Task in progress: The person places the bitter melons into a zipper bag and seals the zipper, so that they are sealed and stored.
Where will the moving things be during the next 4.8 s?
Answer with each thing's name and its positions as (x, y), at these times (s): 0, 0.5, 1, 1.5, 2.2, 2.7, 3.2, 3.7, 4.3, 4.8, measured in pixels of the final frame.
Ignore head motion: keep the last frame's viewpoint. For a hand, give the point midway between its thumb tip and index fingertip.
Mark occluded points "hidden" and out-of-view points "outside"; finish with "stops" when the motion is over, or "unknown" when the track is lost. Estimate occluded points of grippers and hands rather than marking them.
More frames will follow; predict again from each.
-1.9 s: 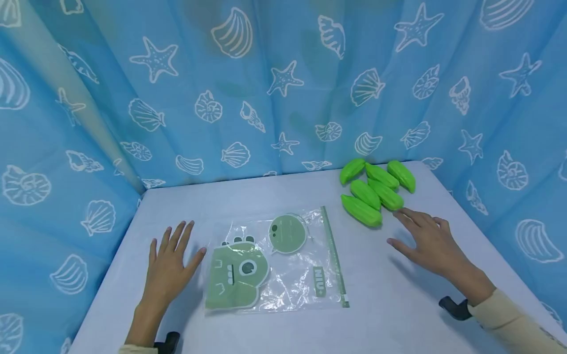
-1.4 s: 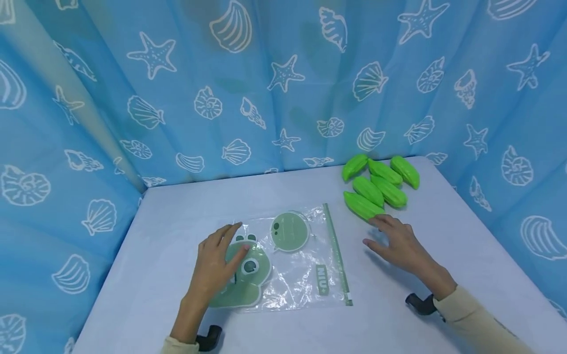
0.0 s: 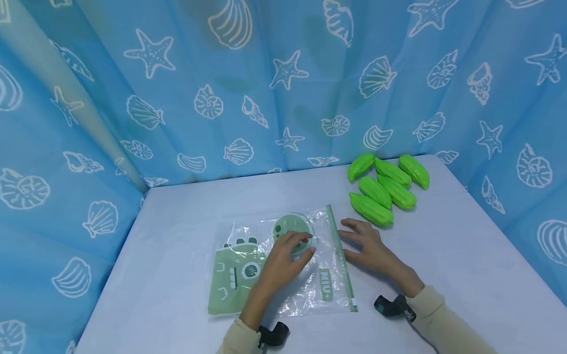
clear zipper bag with green dinosaur print: (280, 264) (280, 264) (279, 262) (277, 262) (274, 266) (268, 266) (270, 264) (266, 262) (257, 261) (259, 264)
green bitter melon: (371, 209) (371, 209) (371, 209) (371, 209) (371, 209) (371, 209) (371, 209) (371, 209) (371, 209) (360, 197)
left hand: (316, 240) (333, 233) (339, 236) (320, 233) (303, 235) (286, 228) (298, 229) stops
right hand: (341, 239) (338, 237) (339, 237) (335, 237) (335, 238) (334, 238) (339, 234) (379, 209) (381, 212) (371, 200)

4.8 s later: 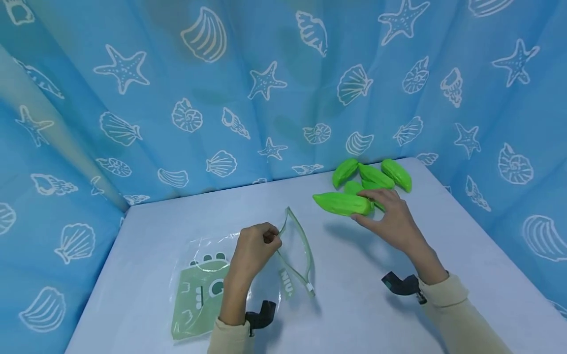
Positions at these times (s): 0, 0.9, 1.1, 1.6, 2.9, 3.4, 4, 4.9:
green bitter melon: (344, 204) (311, 226) (308, 228) (305, 231) (287, 238) (283, 240) (282, 249) (282, 249)
right hand: (355, 206) (324, 223) (321, 224) (317, 227) (293, 234) (286, 236) (302, 219) (364, 193)

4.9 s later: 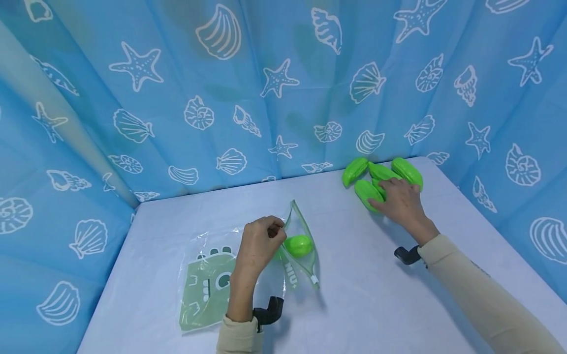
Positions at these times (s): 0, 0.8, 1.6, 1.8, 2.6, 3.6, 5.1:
green bitter melon: (368, 195) (369, 195) (359, 204) (351, 206) (331, 222) (314, 228) (295, 236)
right hand: (376, 193) (376, 198) (368, 204) (360, 207) (341, 220) (323, 226) (302, 233)

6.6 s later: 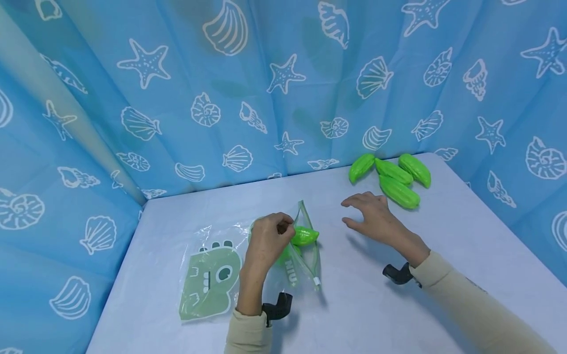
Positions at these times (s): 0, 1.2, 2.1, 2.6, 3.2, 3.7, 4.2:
green bitter melon: (400, 192) (400, 192) (397, 191) (396, 192) (374, 203) (356, 217) (342, 234)
right hand: (345, 211) (394, 192) (405, 194) (406, 197) (385, 207) (369, 219) (356, 233)

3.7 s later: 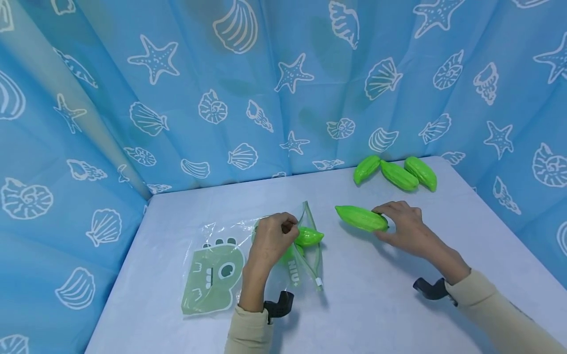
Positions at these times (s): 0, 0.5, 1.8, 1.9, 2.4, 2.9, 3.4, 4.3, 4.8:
green bitter melon: (361, 218) (346, 235) (320, 246) (319, 246) (313, 247) (306, 247) stops
right hand: (374, 220) (361, 235) (332, 245) (330, 245) (322, 244) (312, 246) (306, 245) (320, 211) (335, 196)

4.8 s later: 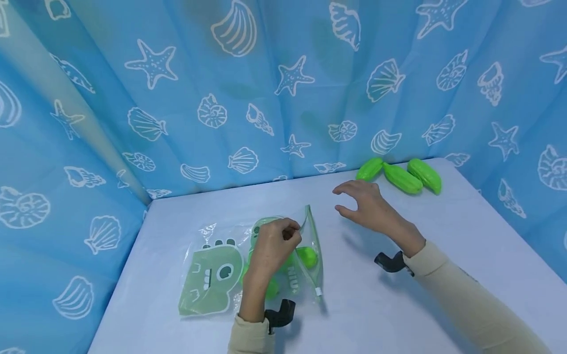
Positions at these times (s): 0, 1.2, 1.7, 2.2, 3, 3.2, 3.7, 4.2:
green bitter melon: (369, 169) (364, 173) (358, 167) (353, 167) (351, 219) (346, 229) (325, 234) (312, 233)
right hand: (337, 200) (371, 166) (366, 165) (361, 165) (360, 215) (356, 226) (331, 233) (312, 232)

